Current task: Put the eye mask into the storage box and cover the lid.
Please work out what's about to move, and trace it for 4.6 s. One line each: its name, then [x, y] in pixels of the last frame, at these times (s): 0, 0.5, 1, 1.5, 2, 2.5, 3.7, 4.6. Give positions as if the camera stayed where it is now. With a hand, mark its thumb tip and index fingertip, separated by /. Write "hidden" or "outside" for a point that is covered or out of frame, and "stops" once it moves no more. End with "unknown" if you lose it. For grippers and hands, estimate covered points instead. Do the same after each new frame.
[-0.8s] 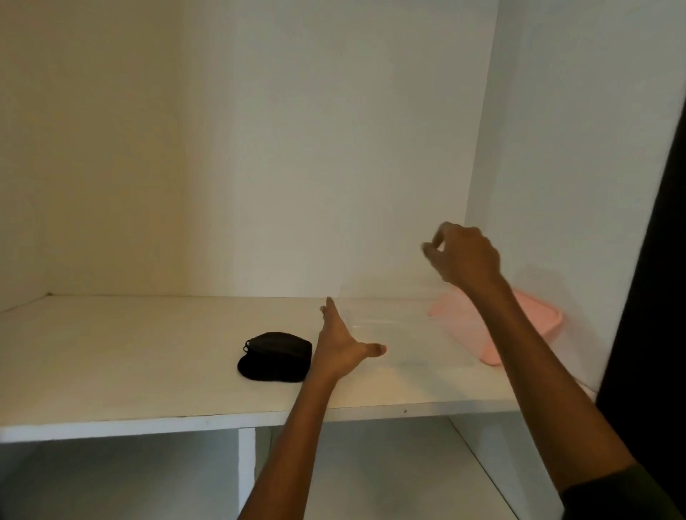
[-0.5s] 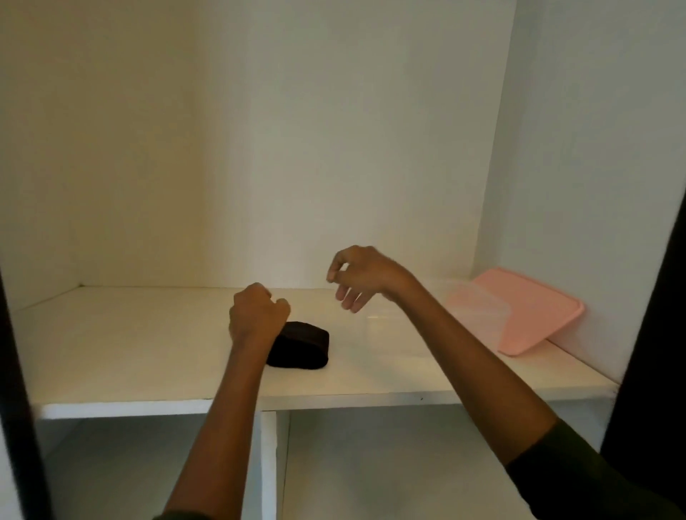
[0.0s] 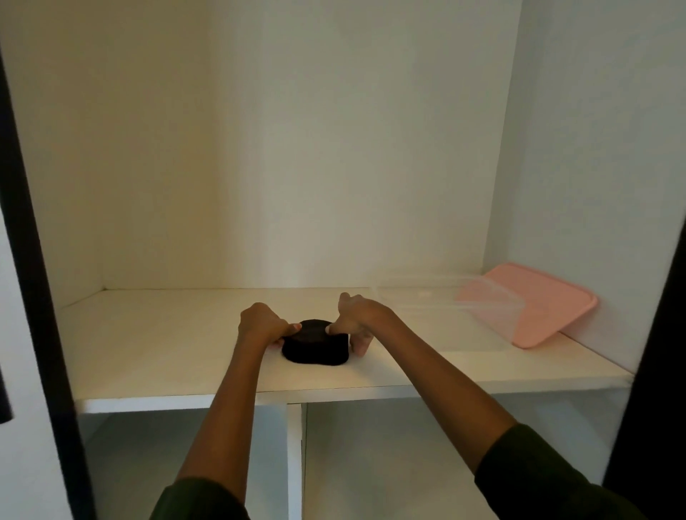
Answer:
black eye mask: [315, 343] [314, 342] [334, 287] [439, 282] [440, 319] [437, 328] stops
pink plastic lid: [530, 305] [530, 305] [530, 305] [530, 305] [530, 305] [530, 305] [521, 299] [430, 274]
left hand: [299, 324]/[280, 336] [303, 330]/[280, 334] [312, 290]/[307, 289] [419, 277]/[413, 276] [410, 312]/[414, 304] [417, 323]/[406, 319] [398, 270]/[383, 267] [360, 263]/[363, 277]
right hand: [330, 333]/[345, 310] [323, 338]/[347, 309] [338, 275]/[357, 248] [447, 281]/[446, 274] [448, 310]/[440, 306] [452, 323]/[439, 315] [559, 308]/[563, 314] [493, 254]/[489, 257]

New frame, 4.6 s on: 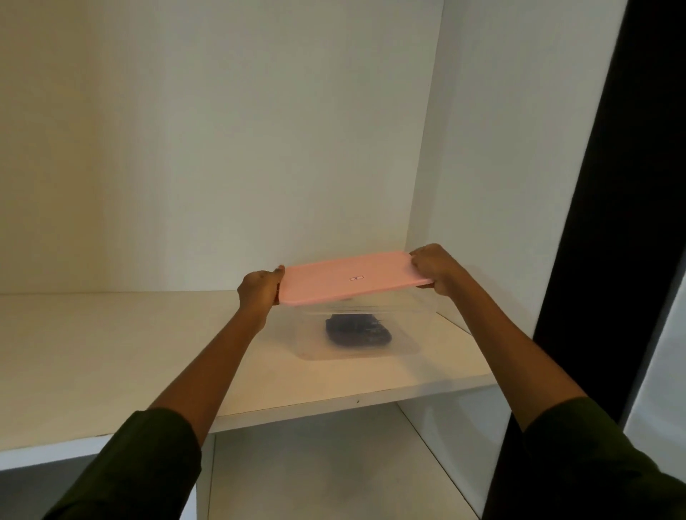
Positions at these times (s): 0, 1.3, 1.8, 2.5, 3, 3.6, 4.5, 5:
black eye mask: [357, 330] [357, 330] [357, 330] [357, 330] [357, 330] [357, 330] [358, 331] [374, 324]
pink plastic lid: [354, 277] [362, 294] [362, 295] [358, 293] [360, 291] [362, 291] [361, 292] [368, 289]
clear plastic storage box: [356, 325] [356, 325] [356, 325] [356, 325] [356, 325] [356, 325] [361, 326] [375, 323]
left hand: [279, 265]/[283, 280] [296, 277]/[291, 278] [299, 274]/[292, 280] [298, 268]/[288, 280] [296, 290]/[288, 321] [303, 295]/[298, 318] [326, 327]/[291, 308] [361, 309]/[345, 309]
right hand: [413, 258]/[409, 261] [411, 278]/[408, 281] [394, 280]/[401, 280] [395, 272]/[409, 284] [424, 292]/[435, 308] [431, 300]/[432, 307] [419, 278]/[419, 286] [424, 299]/[425, 288]

